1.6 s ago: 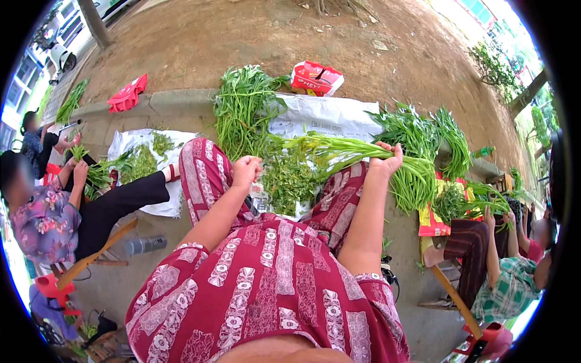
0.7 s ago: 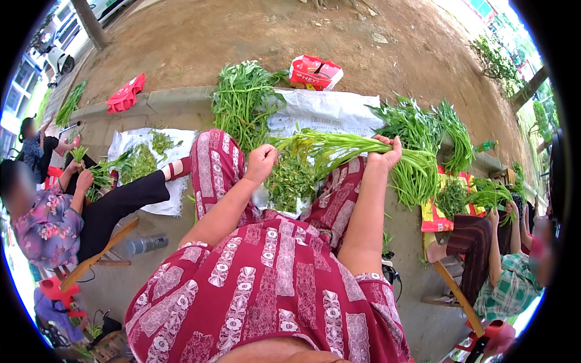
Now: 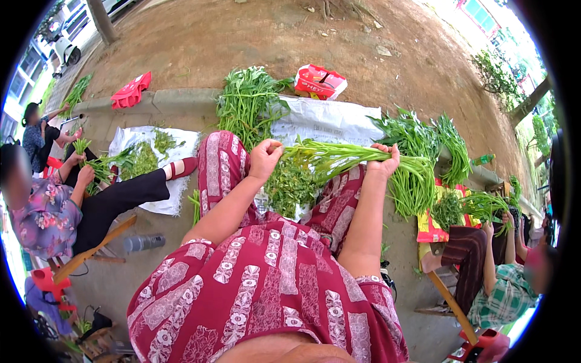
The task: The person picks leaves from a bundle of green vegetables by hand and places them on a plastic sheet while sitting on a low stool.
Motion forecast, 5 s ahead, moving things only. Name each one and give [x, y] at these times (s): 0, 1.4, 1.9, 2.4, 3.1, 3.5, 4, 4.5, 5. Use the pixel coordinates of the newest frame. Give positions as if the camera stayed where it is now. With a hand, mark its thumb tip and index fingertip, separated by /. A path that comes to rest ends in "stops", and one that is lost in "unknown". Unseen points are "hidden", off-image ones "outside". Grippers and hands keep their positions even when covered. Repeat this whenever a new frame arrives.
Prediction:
left hand: [283, 151]/[280, 147] [280, 152]/[282, 155] [257, 137]/[259, 136] [273, 151]/[277, 143] [292, 157]/[294, 151] [290, 156]/[291, 153] [266, 165]/[275, 160] [270, 158]/[264, 170] [245, 141]/[246, 160]

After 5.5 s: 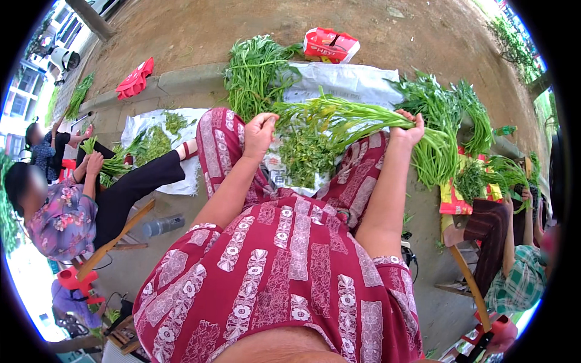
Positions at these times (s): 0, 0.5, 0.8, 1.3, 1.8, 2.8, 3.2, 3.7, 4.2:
left hand: [273, 119]/[278, 117] [298, 112]/[299, 103] [305, 119]/[304, 110] [284, 112]/[290, 105] [284, 111]/[288, 102] [285, 105]/[288, 104] [300, 107]/[303, 101] [301, 120]/[304, 117] [298, 114]/[297, 116]

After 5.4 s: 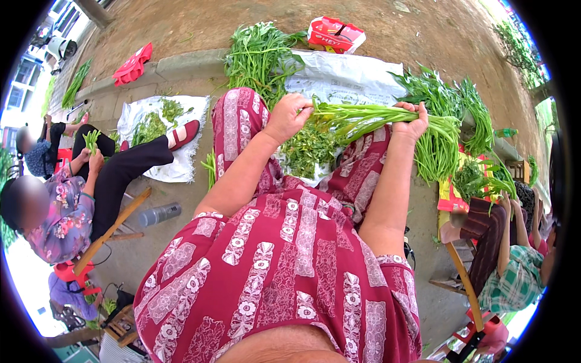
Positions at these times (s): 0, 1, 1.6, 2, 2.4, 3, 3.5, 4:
bundle of green water spinach stems: [381, 114] [388, 112] [385, 113] [360, 99] [343, 98] [354, 101] [363, 101] [365, 100]
left hand: [311, 110]/[311, 107] [293, 105]/[291, 107] [311, 104]/[307, 85] [346, 122]/[336, 90] [338, 124]/[341, 112] [336, 108]/[335, 93] [331, 99]/[332, 95] [343, 122]/[341, 116]
right hand: [422, 103]/[418, 110] [424, 106]/[419, 112] [410, 96]/[407, 104] [344, 86]/[347, 91] [338, 91]/[340, 89] [358, 84]/[356, 83] [378, 82]/[375, 80] [369, 82]/[368, 82]

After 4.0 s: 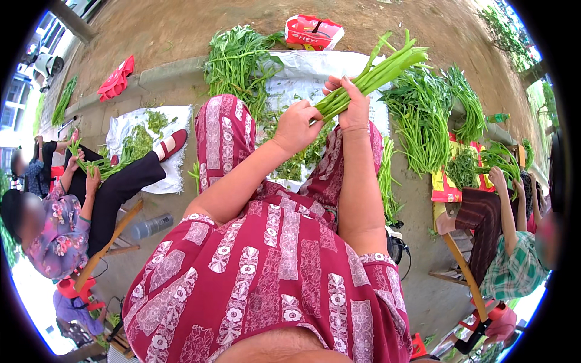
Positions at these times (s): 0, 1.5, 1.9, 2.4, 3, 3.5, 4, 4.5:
bundle of green water spinach stems: [343, 97] [345, 99] [355, 100] [361, 100] [360, 95] [363, 100] stops
left hand: [321, 122]/[319, 116] [317, 136]/[316, 135] [313, 134]/[312, 135] [312, 151]/[328, 134] [290, 354]/outside outside/[435, 347] outside/[412, 357] [215, 352]/[358, 362]
right hand: [345, 79]/[345, 79] [352, 77]/[353, 81] [376, 80]/[370, 81] [388, 85]/[378, 86] [399, 91]/[391, 90] [395, 89]/[387, 87] stops

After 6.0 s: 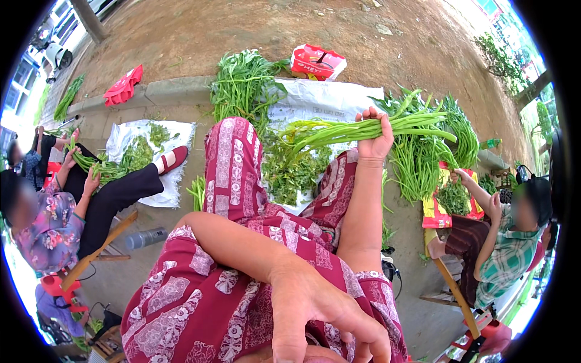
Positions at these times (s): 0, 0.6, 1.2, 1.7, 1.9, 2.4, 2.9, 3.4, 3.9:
left hand: outside [303, 148]/[309, 152] [294, 138]/[291, 135] [306, 145]/[306, 140] [303, 144]/[303, 140] [300, 146]/[302, 156] [294, 140]/[291, 149] [279, 129]/[283, 127] [308, 152]/[305, 145]
right hand: [385, 117]/[380, 117] [382, 115]/[376, 116] [386, 117]/[380, 120] [380, 116]/[375, 119] [378, 114]/[372, 117] [379, 113]/[373, 120] [380, 116]/[377, 126] [389, 121]/[384, 128] [383, 118]/[379, 127]

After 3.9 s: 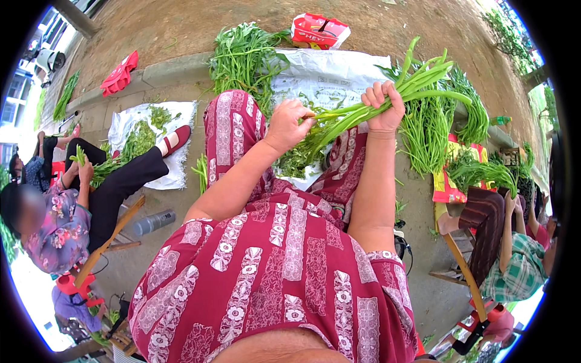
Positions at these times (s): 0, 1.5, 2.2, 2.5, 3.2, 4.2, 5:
left hand: [314, 122]/[311, 115] [280, 101]/[280, 97] [303, 122]/[303, 118] [318, 132]/[311, 120] [311, 126]/[310, 124] [297, 112]/[298, 110] [281, 108]/[282, 108]
right hand: [393, 86]/[389, 95] [406, 91]/[401, 97] [404, 90]/[399, 97] [401, 89]/[395, 96] [401, 89]/[396, 96] [398, 90]/[394, 97] [408, 96]/[404, 102]

